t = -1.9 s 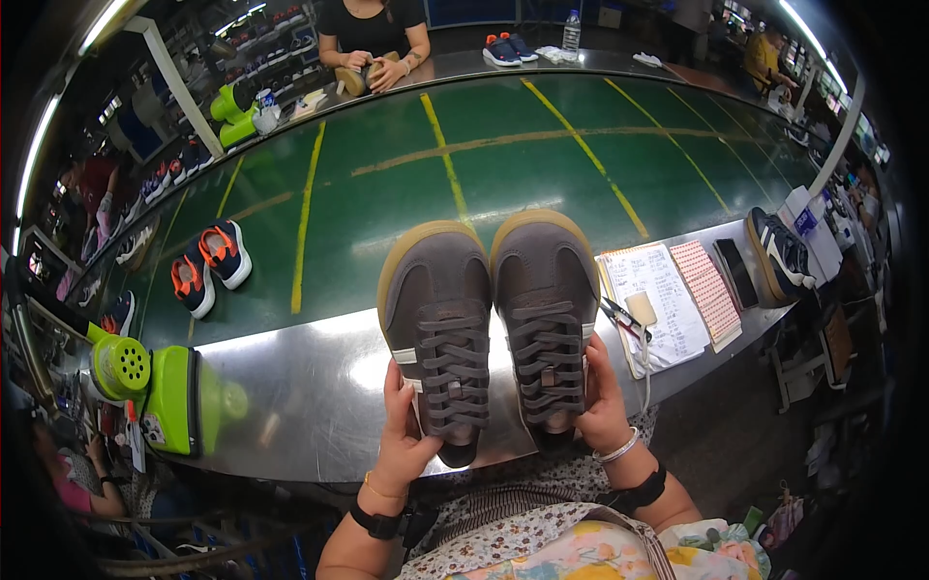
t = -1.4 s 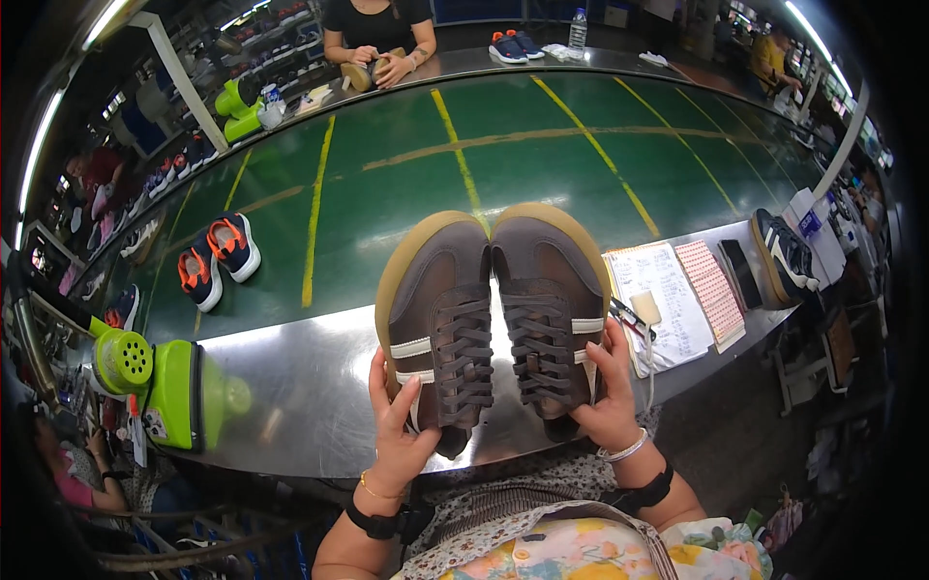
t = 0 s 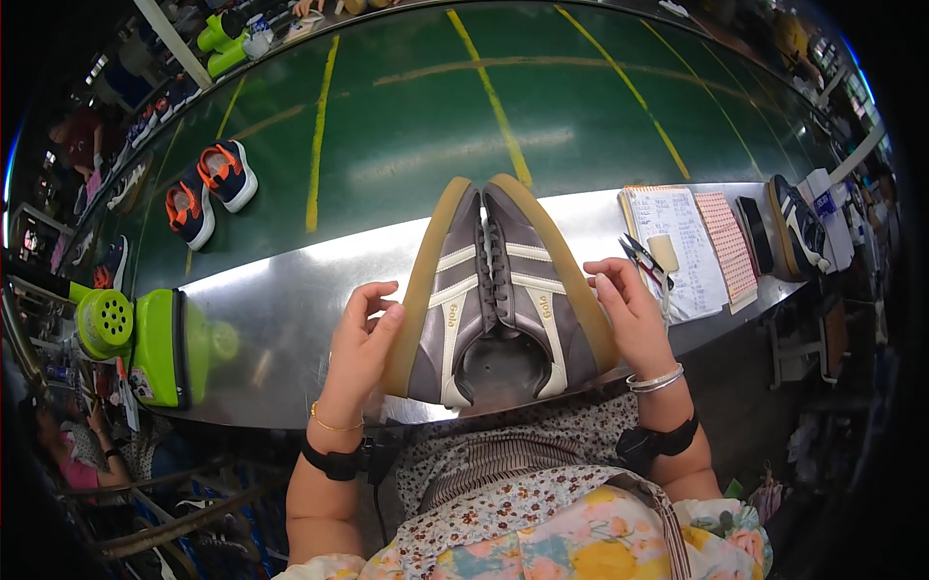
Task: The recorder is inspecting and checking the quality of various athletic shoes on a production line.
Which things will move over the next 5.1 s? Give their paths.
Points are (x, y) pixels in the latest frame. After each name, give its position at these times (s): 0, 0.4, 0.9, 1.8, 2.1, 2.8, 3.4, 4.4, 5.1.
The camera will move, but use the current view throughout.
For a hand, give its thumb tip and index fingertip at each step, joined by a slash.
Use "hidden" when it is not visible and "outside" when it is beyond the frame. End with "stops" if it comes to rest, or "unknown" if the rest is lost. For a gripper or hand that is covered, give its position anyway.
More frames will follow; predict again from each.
grey Gola sneaker with gum sole: (438, 297) (433, 300) (415, 288) (424, 275) (416, 277) (417, 284) (400, 312) (365, 311) (354, 313)
grey Gola sneaker with gum sole: (546, 289) (541, 291) (551, 271) (511, 270) (503, 270) (472, 250) stops
beige rubber cleaning block: (663, 254) (663, 254) (663, 254) (663, 254) (663, 254) (642, 253) (639, 249) (468, 347) (461, 356)
left hand: (403, 308)/(395, 287) (404, 293)/(418, 285) (371, 283)/(417, 275) (381, 278)/(416, 267) (381, 285)/(406, 275) (427, 400)/(424, 371) (465, 373)/(441, 347) (440, 378)/(428, 339) (434, 381)/(420, 352)
right hand: (597, 278)/(593, 270) (578, 280)/(561, 265) (592, 261)/(550, 258) (555, 256)/(504, 255) (547, 257)/(496, 255) (638, 257)/(658, 235) (635, 245)/(637, 232) (425, 343)/(459, 327) (410, 360)/(444, 342)

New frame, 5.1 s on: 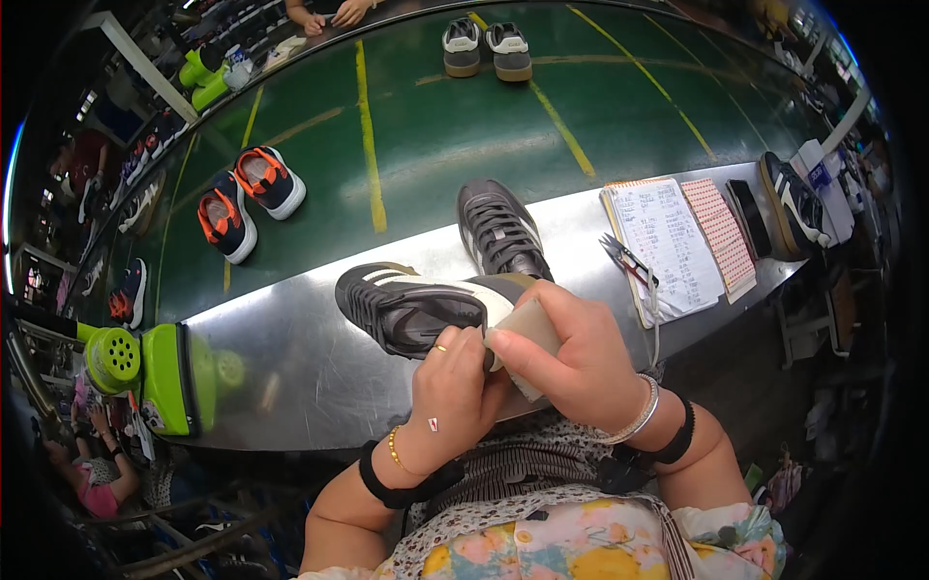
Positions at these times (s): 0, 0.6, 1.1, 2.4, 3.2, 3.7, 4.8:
grey Gola sneaker with gum sole: (425, 312) (426, 311) (424, 311) (341, 305) (330, 321) stops
grey Gola sneaker with gum sole: (504, 244) (504, 244) (504, 244) (504, 244) (494, 362) (500, 361) (472, 380)
beige rubber cleaning block: (525, 344) (533, 356) (526, 350) (616, 341) (569, 444) (528, 497) (524, 477)
left hand: (499, 372)/(489, 343) (499, 365)/(489, 337) (498, 367)/(487, 343) (455, 380)/(442, 341) (490, 459)/(492, 408) (508, 470)/(503, 436) (475, 498)/(463, 430)
right hand: (499, 342)/(521, 326) (505, 347)/(523, 330) (500, 344)/(519, 324) (597, 331)/(610, 325) (530, 432)/(560, 406) (518, 471)/(521, 454) (482, 484)/(502, 442)

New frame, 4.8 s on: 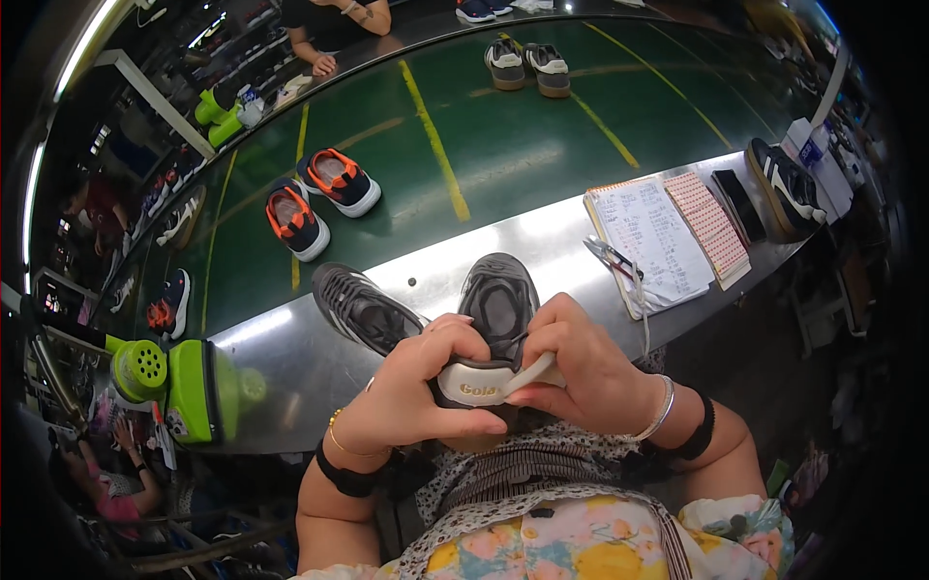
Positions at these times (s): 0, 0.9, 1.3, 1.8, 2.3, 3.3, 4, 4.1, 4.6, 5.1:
grey Gola sneaker with gum sole: (366, 310) (366, 310) (366, 310) (366, 310) (366, 310) (363, 330) (411, 314) (414, 309) (421, 285) (421, 286)
grey Gola sneaker with gum sole: (491, 341) (486, 339) (485, 338) (491, 327) (487, 330) (457, 299) (472, 292) (478, 290) (488, 270) (485, 268)
beige rubber cleaning block: (534, 373) (530, 352) (515, 357) (507, 378) (529, 373) (631, 262) stops
left hand: (499, 432)/(485, 366) (480, 411)/(451, 373) (479, 410)/(449, 368) (498, 413)/(483, 378) (493, 421)/(469, 389) (413, 385)/(377, 352) (425, 410)/(417, 376) (427, 405)/(420, 369) (429, 371)/(423, 331) (427, 368)/(405, 310)
right hand: (503, 409)/(515, 357) (500, 371)/(520, 331) (482, 393)/(503, 342) (483, 403)/(493, 361) (502, 403)/(512, 364) (555, 289)/(562, 245) (491, 389)/(478, 325) (495, 385)/(486, 319) (500, 360)/(491, 296) (507, 359)/(503, 278)

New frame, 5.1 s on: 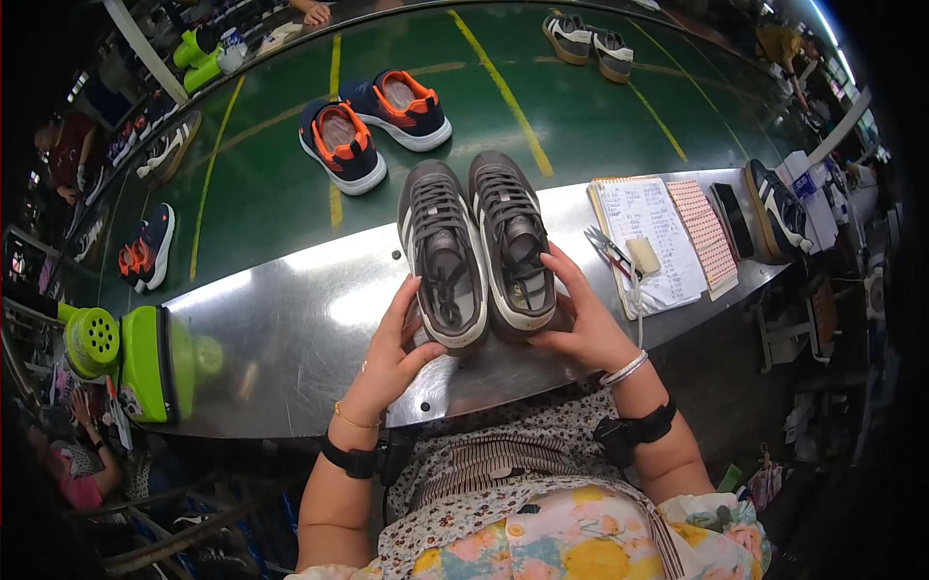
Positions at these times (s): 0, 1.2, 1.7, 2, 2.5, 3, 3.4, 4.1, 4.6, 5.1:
grey Gola sneaker with gum sole: (443, 257) (430, 245) (435, 279) (435, 278) (421, 286) (414, 288) (397, 279) (386, 264) (378, 259) (407, 298)
grey Gola sneaker with gum sole: (512, 244) (512, 231) (513, 259) (508, 264) (520, 274) (519, 276) (526, 255) (533, 234) (510, 237) (492, 272)
left hand: (447, 350)/(422, 282) (436, 332)/(384, 272) (392, 310)/(387, 282) (431, 321)/(401, 282) (404, 340)/(412, 312) (406, 351)/(410, 313) (388, 356)/(391, 294) (416, 369)/(379, 285) (395, 368)/(343, 295) (424, 359)/(386, 306)
right hand: (534, 344)/(539, 257) (519, 317)/(560, 246) (566, 281)/(564, 262) (526, 305)/(548, 252) (544, 320)/(530, 292) (533, 329)/(522, 290) (552, 331)/(540, 272) (546, 342)/(571, 257) (521, 348)/(552, 280) (521, 320)/(529, 274)

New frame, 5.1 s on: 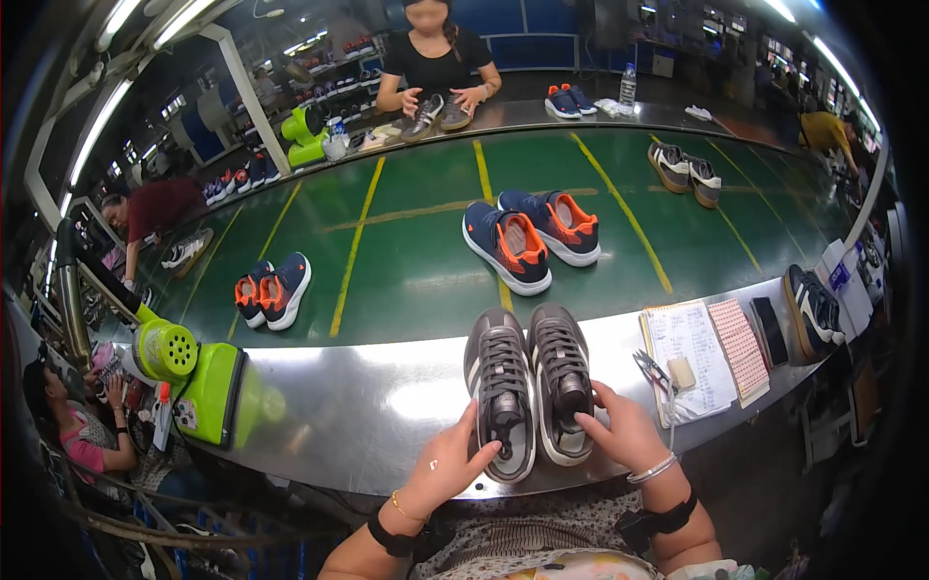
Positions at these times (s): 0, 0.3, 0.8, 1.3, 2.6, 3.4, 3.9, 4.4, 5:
grey Gola sneaker with gum sole: (501, 391) (523, 401) (523, 402) (511, 415) (503, 411) (497, 411) (513, 420) (655, 301) (685, 258)
grey Gola sneaker with gum sole: (562, 383) (575, 373) (578, 376) (573, 383) (576, 385) (573, 369) (570, 393) (602, 375) (675, 268)
left hand: (497, 446)/(471, 400) (520, 462)/(498, 422) (509, 427)/(492, 386) (504, 400)/(523, 367) (570, 385)/(572, 349) (543, 352)/(548, 333) (417, 369)/(417, 364) (392, 440)/(392, 439) (405, 446)/(402, 445)
right hand: (581, 422)/(592, 385) (562, 484)/(554, 432) (561, 484)/(555, 449) (533, 486)/(543, 445) (525, 473)/(541, 436) (525, 472)/(543, 437) (557, 509)/(559, 469) (738, 363)/(695, 337) (728, 334)/(727, 281)

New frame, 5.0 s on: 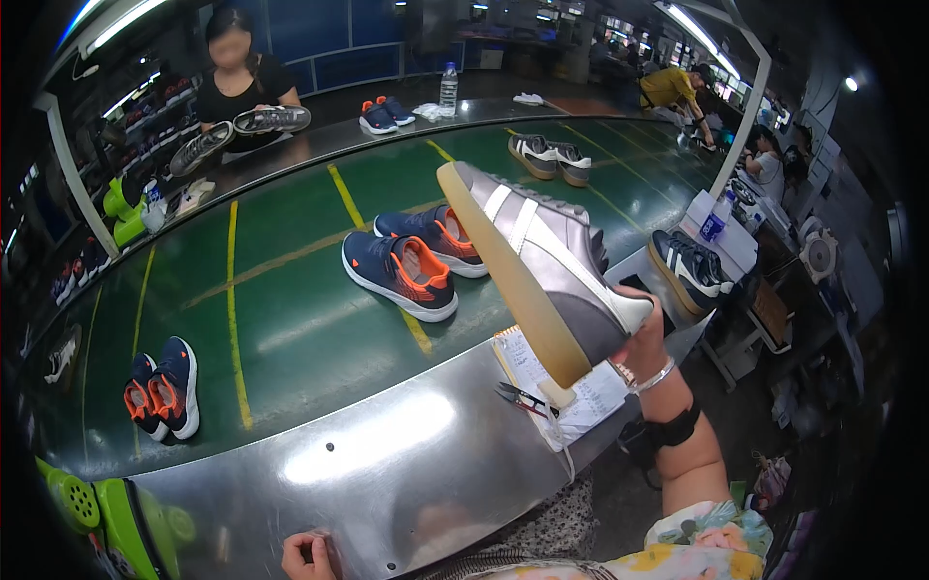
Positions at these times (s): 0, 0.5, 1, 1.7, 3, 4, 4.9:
grey Gola sneaker with gum sole: (537, 268) (523, 197) stops
grey Gola sneaker with gum sole: (531, 271) (555, 190) stops
navy and orange sneaker: (399, 275) (399, 275) (393, 301) (352, 492) (330, 507) (287, 470) (266, 478)
navy and orange sneaker: (436, 239) (441, 241) (450, 290) (418, 470) (433, 448) (395, 433) (383, 450)
left hand: (317, 540)/(314, 538) (323, 548)/(316, 545) (321, 547)/(320, 543) (337, 522)/(311, 484) (318, 546)/(340, 520) (329, 551)/(267, 504) (299, 553)/(256, 533)
right hand: (607, 365)/(594, 298) (487, 263)/(471, 241) (416, 339)/(425, 310) (412, 497)/(424, 451) (457, 478)/(431, 466) (417, 519)/(429, 459) (410, 530)/(405, 516)

